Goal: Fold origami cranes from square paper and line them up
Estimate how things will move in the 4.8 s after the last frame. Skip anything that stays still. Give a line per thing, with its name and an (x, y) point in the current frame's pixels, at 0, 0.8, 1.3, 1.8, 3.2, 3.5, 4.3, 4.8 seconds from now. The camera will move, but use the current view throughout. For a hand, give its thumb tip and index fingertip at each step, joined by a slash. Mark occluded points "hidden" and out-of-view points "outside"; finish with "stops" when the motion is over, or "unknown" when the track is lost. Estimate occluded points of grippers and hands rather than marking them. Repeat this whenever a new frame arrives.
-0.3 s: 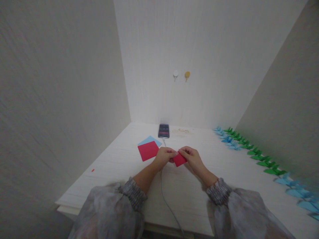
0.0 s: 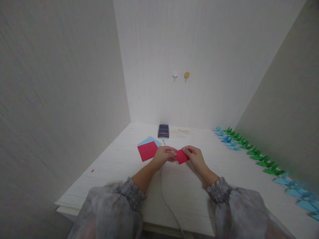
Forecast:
folded red origami paper: (182, 157) (176, 151) (174, 151) (176, 152) (174, 147) stops
left hand: (178, 154)/(177, 151) (176, 150)/(171, 144) (174, 146)/(173, 148) (176, 156)/(177, 149) (176, 150)/(172, 149) (175, 152)/(171, 151) (174, 149)/(169, 150) (173, 148)/(169, 149)
right hand: (182, 148)/(182, 151) (176, 154)/(179, 147) (180, 151)/(183, 141) (182, 151)/(180, 150) (178, 154)/(178, 152) stops

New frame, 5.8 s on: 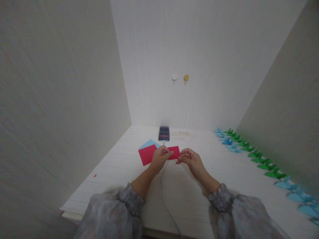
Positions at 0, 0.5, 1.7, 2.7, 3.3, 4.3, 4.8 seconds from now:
left hand: (173, 152)/(169, 154) (174, 152)/(168, 152) (175, 154)/(167, 149) (175, 155)/(169, 146) (171, 151)/(164, 145) (174, 152)/(168, 146) (174, 154)/(172, 152)
right hand: (180, 157)/(182, 154) (180, 158)/(182, 154) (178, 159)/(180, 150) (179, 160)/(179, 149) (179, 161)/(178, 148) (176, 161)/(179, 146) (180, 162)/(179, 157)

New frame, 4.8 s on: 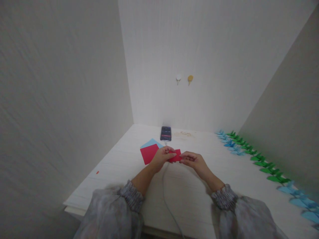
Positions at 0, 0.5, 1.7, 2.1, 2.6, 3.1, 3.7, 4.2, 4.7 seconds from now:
left hand: (176, 154)/(174, 152) (177, 157)/(176, 154) (179, 163)/(182, 153) (181, 163)/(182, 153) (180, 165)/(182, 153) (180, 162)/(180, 154) (180, 157)/(177, 152) (180, 158)/(178, 154) (180, 158)/(178, 154)
right hand: (181, 162)/(180, 157) (181, 167)/(179, 160) (183, 154)/(185, 159) (183, 154)/(185, 159) (184, 153)/(187, 159) (182, 155)/(185, 152) (183, 154)/(185, 157) (182, 155)/(184, 158) (184, 153)/(185, 156)

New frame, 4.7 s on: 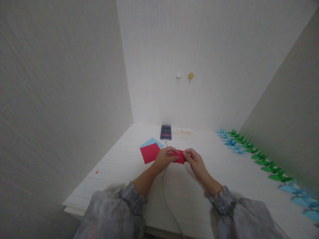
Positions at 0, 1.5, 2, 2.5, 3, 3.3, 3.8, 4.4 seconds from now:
right hand: (183, 153)/(184, 155) (181, 156)/(184, 152) (181, 158)/(184, 151) (178, 159)/(180, 155) (182, 157)/(182, 153) (184, 157)/(183, 154) (185, 156)/(185, 154) (181, 163)/(180, 160)

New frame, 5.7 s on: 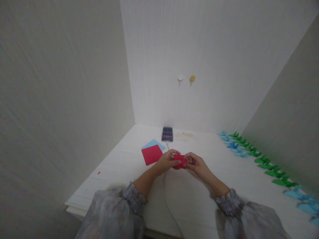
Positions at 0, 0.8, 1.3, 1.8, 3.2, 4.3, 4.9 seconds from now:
folded red origami paper: (180, 161) (180, 161) (181, 162) (180, 164) (181, 165) (181, 169) (179, 171)
right hand: (183, 165)/(185, 160) (183, 162)/(184, 157) (183, 161)/(184, 157) (182, 160)/(182, 160) (183, 158)/(182, 162) (182, 162)/(182, 167) (182, 166)/(180, 169)

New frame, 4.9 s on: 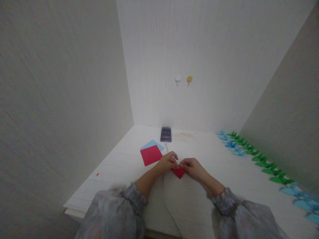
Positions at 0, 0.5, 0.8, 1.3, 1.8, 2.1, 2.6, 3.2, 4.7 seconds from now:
folded red origami paper: (179, 171) (181, 172) (181, 171) (182, 171) (182, 171) (181, 170) (182, 165) (181, 165) (180, 162)
left hand: (181, 168)/(178, 161) (180, 169)/(182, 172) (181, 169)/(180, 171) (180, 170)/(178, 172) (181, 171)/(179, 171) (181, 170)/(179, 164) (184, 168)/(182, 158) (182, 164)/(179, 160) (180, 161)/(178, 158)
right hand: (181, 166)/(180, 169) (184, 165)/(181, 167) (187, 171)/(180, 169) (189, 171)/(183, 172) (184, 169)/(182, 170) (182, 164)/(180, 167) unknown

